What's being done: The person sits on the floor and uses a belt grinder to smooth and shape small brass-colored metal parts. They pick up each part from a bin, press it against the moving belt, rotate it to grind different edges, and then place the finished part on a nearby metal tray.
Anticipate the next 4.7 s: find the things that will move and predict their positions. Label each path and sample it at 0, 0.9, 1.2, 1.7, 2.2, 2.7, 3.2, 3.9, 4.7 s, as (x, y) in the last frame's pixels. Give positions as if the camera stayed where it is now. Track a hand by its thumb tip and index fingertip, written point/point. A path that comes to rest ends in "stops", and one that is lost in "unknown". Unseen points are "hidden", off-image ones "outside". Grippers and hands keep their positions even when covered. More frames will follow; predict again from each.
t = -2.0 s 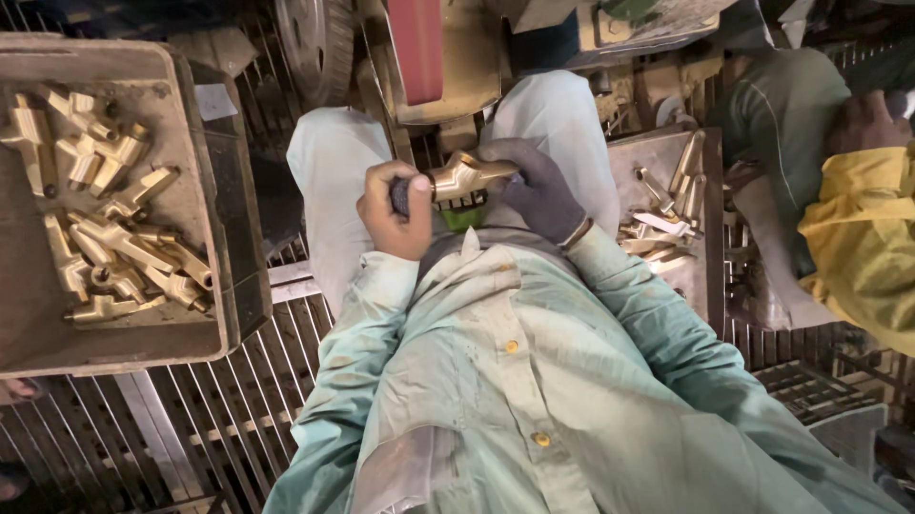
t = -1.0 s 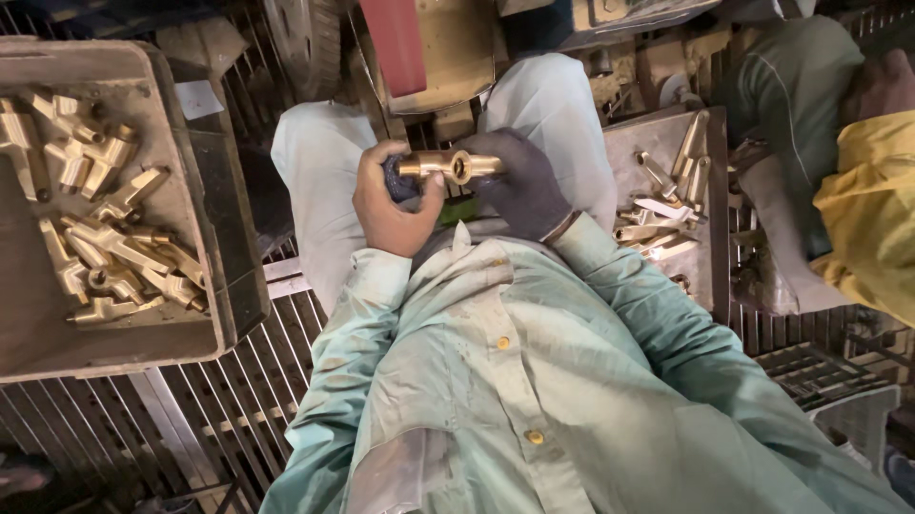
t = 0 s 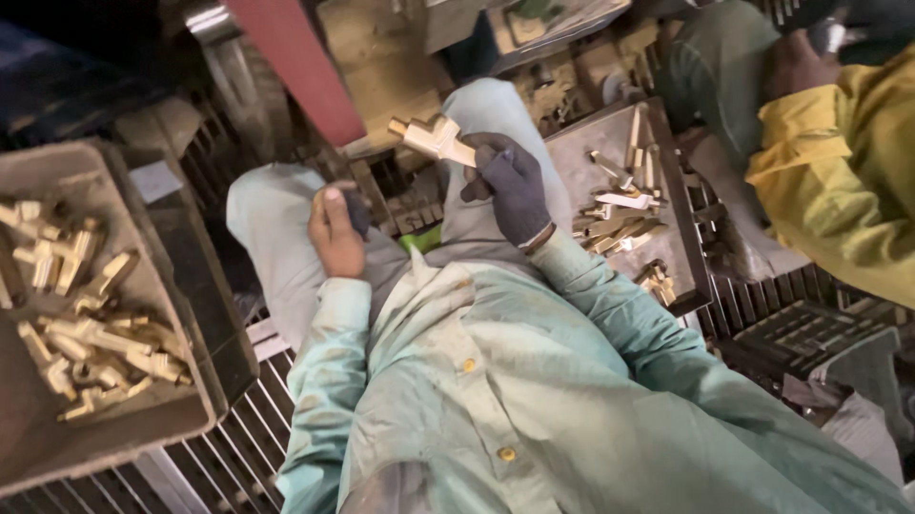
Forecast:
brass T-shaped fitting: (439, 141) (604, 90) (607, 104) (555, 133) (540, 136) (543, 125) (544, 134) (542, 136) (552, 122)
small dark cloth pad: (356, 211) (386, 208) (400, 218) (406, 215) (458, 210) (494, 192) (512, 208) (501, 198) (499, 204)
left hand: (330, 192)/(351, 188) (412, 204)/(402, 196) (424, 220)/(418, 207) (426, 213)/(420, 191) (479, 214)/(472, 149) (504, 205)/(505, 122) (519, 216)/(544, 148) (504, 208)/(511, 133) (504, 208)/(525, 143)
right hand: (485, 154)/(466, 144) (569, 145)/(557, 125) (564, 156)/(554, 138) (540, 172)/(534, 151) (538, 168)/(528, 148) (544, 160)/(531, 143) (557, 154)/(535, 142) (563, 144)/(539, 150) (560, 137)/(541, 153)

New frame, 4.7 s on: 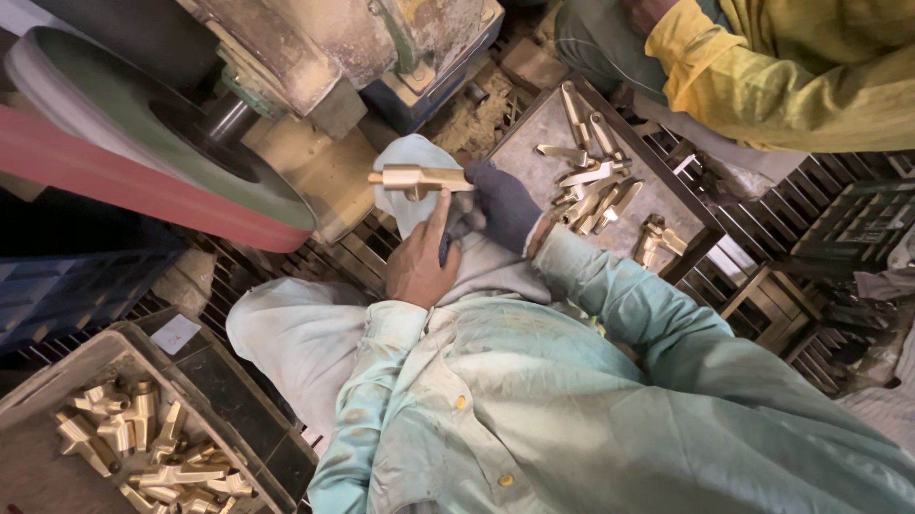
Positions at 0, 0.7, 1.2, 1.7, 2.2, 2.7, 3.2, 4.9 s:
brass T-shaped fitting: (419, 178) (422, 166) (418, 164) (430, 146) (486, 136) (525, 139) stops
small dark cloth pad: (446, 247) (438, 236) (448, 248) (429, 242) (413, 242) (412, 244) (407, 246) hidden
left hand: (455, 248)/(441, 187) (450, 237)/(425, 179) (455, 251)/(458, 188) (436, 239)/(434, 196) (427, 236)/(421, 202) (426, 240)/(419, 205) (423, 241)/(415, 207) (273, 302)/(263, 298)
right hand: (473, 166)/(464, 186) (475, 175)/(458, 193) (467, 177)/(463, 203) (466, 173)/(450, 194) (487, 151)/(477, 162) (521, 161)/(505, 164) (496, 156)/(474, 154) (406, 225)/(399, 216)

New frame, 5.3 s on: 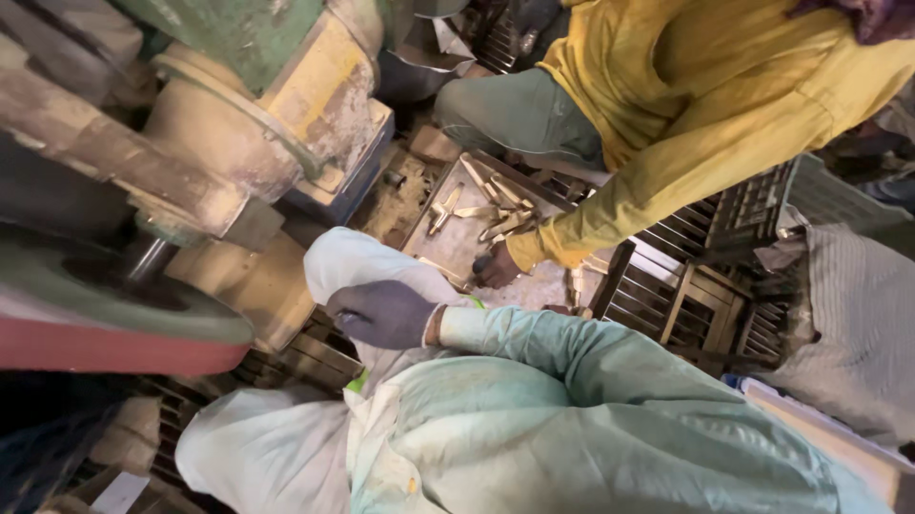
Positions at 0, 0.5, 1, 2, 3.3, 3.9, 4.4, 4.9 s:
brass T-shaped fitting: hidden outside outside (280, 391) (281, 394) (288, 357) (294, 348) (302, 345)
small dark cloth pad: hidden hidden outside (297, 421) (245, 452) (295, 373) (313, 354) (316, 352)
left hand: (252, 396)/(245, 404) outside outside (319, 401)/(288, 396) (253, 426)/(249, 414) (267, 367)/(281, 355) (287, 355)/(297, 341) (288, 352)/(297, 336)
right hand: (344, 322)/(336, 316) (351, 295)/(345, 283) (310, 331)/(302, 319) (318, 421)/(275, 389) (312, 399)/(302, 387) (281, 383)/(289, 363) (273, 372)/(274, 359) (278, 368)/(286, 358)

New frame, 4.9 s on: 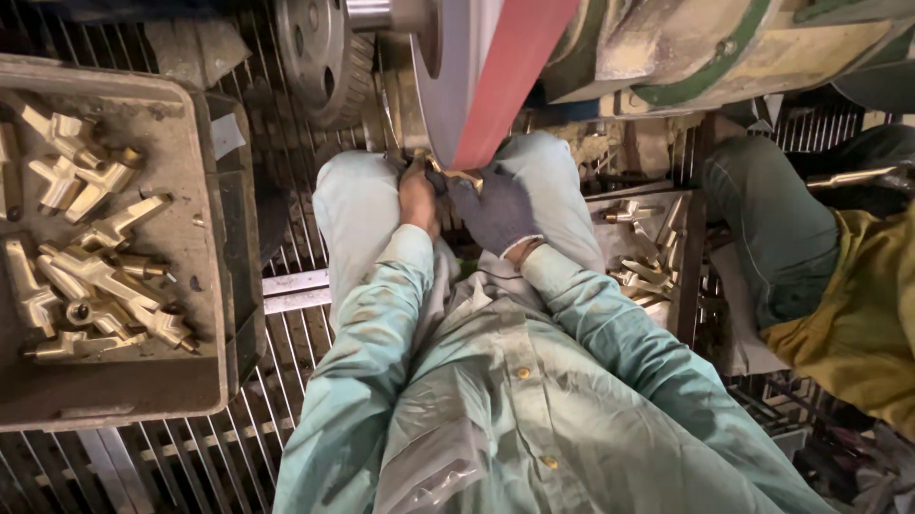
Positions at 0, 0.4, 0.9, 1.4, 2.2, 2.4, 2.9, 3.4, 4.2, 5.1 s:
brass T-shaped fitting: (456, 174) (462, 170) (453, 172) (453, 173) (478, 215) (479, 218) (473, 220) (460, 180) (466, 178) (449, 173)
small dark cloth pad: (435, 181) (441, 179) hidden hidden (452, 233) (452, 234) (427, 221) (431, 187) hidden hidden
left hand: (419, 154)/(438, 152) (430, 152)/(448, 150) (419, 154)/(437, 161) (419, 157)/(438, 159) (428, 201)/(451, 180) (433, 206)/(454, 183) (431, 185)/(437, 183) (423, 160)/(439, 168) (426, 156)/(450, 163) (416, 154)/(439, 165)
right hand: (456, 183)/(458, 179) (461, 180)/(468, 173) (454, 178)/(458, 180) (454, 182)/(456, 184) (501, 250)/(502, 216) (509, 250)/(511, 211) (503, 267)/(491, 243) (478, 205)/(482, 217) (477, 189)/(474, 201) (466, 188)/(470, 182)

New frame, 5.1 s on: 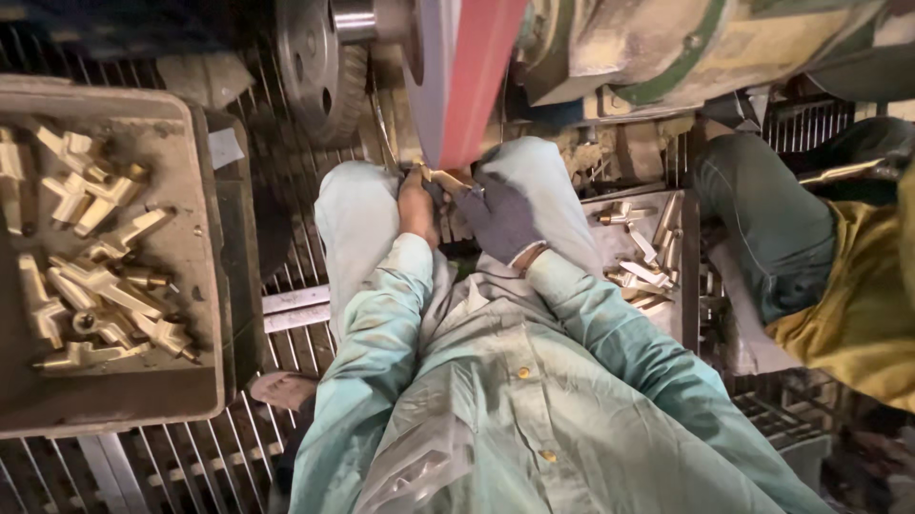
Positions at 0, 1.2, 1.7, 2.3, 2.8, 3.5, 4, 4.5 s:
brass T-shaped fitting: (446, 180) (479, 214) (471, 193) (466, 161) (451, 168) (446, 160) (458, 164) (459, 157)
small dark cloth pad: hidden (336, 234) (416, 211) (417, 190) (411, 191) (407, 189) (413, 187) (422, 189)
left hand: (415, 164)/(437, 174) (355, 229)/(337, 207) (407, 181)/(419, 179) (404, 168)/(419, 170) (396, 170)/(411, 175) (393, 170)/(404, 175) (412, 171)/(414, 168) (412, 162)/(420, 162)
right hand: (460, 192)/(465, 187) (522, 231)/(513, 203) (518, 200)/(506, 179) (502, 161)/(499, 149) (489, 149)/(490, 153) (478, 138)/(475, 146) (498, 143)/(492, 161) (499, 155)/(498, 155)

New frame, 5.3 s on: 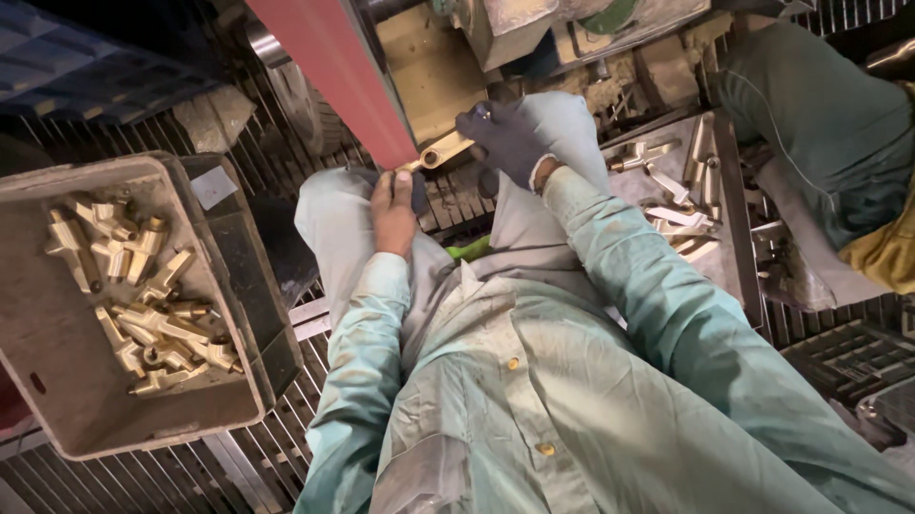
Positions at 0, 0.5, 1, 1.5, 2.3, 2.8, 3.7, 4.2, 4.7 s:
small dark cloth pad: (417, 194) (416, 189) (404, 188) (405, 185) (411, 191) (410, 185) (410, 187) (407, 178) (408, 179)
left hand: (401, 175)/(404, 170) (400, 173)/(404, 171) (375, 169)/(396, 162) (384, 169)/(402, 164) (389, 174)/(402, 174) (388, 168)/(403, 169) (391, 170)/(402, 170) (387, 161)/(403, 164) (388, 163)/(406, 163)
right hand: (457, 121)/(465, 133) (459, 125)/(468, 139) (479, 140)/(470, 133) (478, 146)/(470, 133) (465, 136)/(471, 146) (465, 138)/(464, 122) (457, 119)/(468, 135) (464, 130)/(466, 119) (458, 124)/(460, 125)

